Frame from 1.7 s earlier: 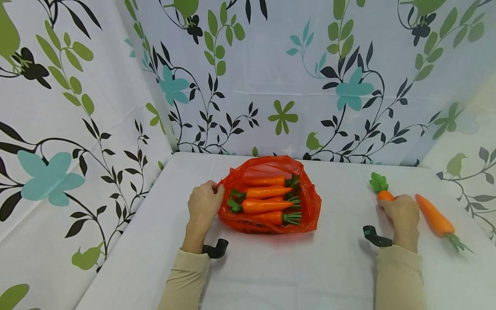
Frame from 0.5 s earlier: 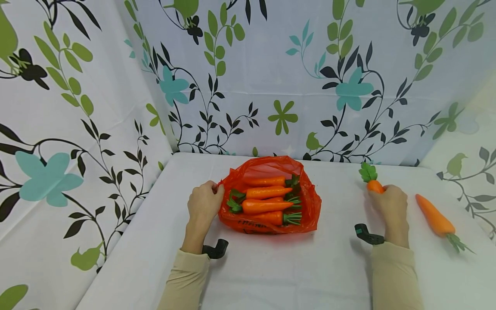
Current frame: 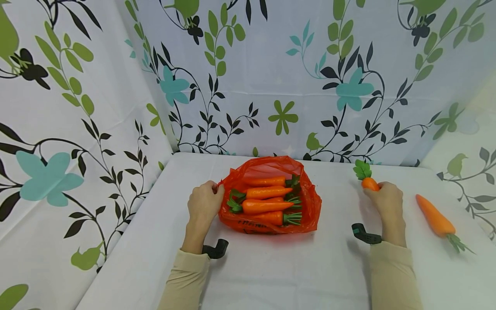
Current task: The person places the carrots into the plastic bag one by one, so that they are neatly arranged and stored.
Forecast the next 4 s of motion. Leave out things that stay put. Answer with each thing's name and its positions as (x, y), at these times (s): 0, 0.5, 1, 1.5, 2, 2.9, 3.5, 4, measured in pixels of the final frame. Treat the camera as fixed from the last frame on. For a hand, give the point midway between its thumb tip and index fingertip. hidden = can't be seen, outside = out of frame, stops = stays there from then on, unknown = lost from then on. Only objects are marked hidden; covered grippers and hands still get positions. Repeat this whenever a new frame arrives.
orange carrot with green leaves: (376, 189) (372, 187) (369, 183) (366, 179) (354, 174) (332, 171) (318, 173) (310, 176)
right hand: (368, 188) (364, 185) (360, 182) (356, 175) (344, 169) (321, 167) (307, 170) (297, 172)

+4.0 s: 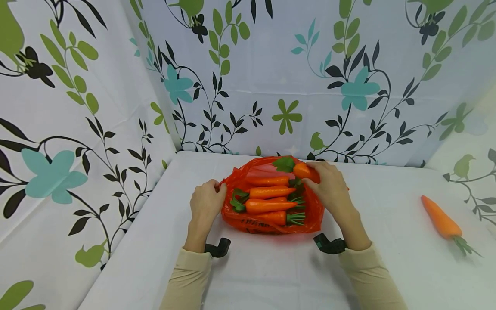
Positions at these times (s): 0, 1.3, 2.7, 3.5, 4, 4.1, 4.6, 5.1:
orange carrot with green leaves: (314, 176) (286, 177) (267, 181) stops
right hand: (301, 172) (275, 177) (255, 179) (257, 177) (259, 176) (259, 176) (262, 177) (273, 178)

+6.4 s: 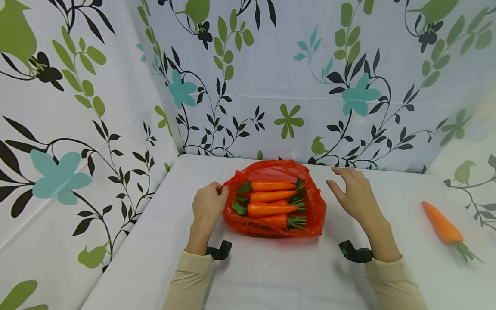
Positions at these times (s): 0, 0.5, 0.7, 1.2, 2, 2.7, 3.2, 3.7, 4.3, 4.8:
orange carrot with green leaves: (444, 226) (444, 226) (444, 226) (444, 226) (444, 226) (444, 226) (444, 226) (446, 225) (445, 225) (437, 219)
right hand: (327, 176) (354, 171) (365, 170) (387, 172) (415, 182) (427, 196) (433, 206) (436, 216) (435, 220) (425, 212)

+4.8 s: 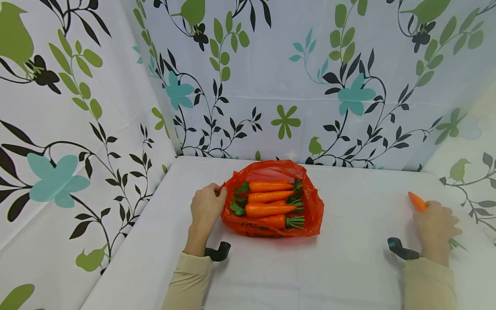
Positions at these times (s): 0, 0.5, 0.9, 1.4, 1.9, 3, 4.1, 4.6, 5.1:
orange carrot with green leaves: (431, 216) (421, 208) (413, 201) (399, 192) (383, 184) (352, 178) (321, 180) (302, 186) (285, 191)
right hand: (421, 209) (411, 203) (402, 197) (387, 188) (371, 180) (343, 174) (311, 179) (292, 187) (278, 195)

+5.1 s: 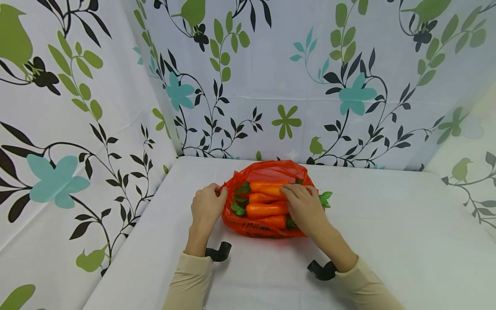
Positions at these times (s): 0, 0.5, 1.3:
orange carrot with green leaves: (285, 192) (275, 199) (272, 197)
right hand: (279, 195) (268, 201) (266, 199)

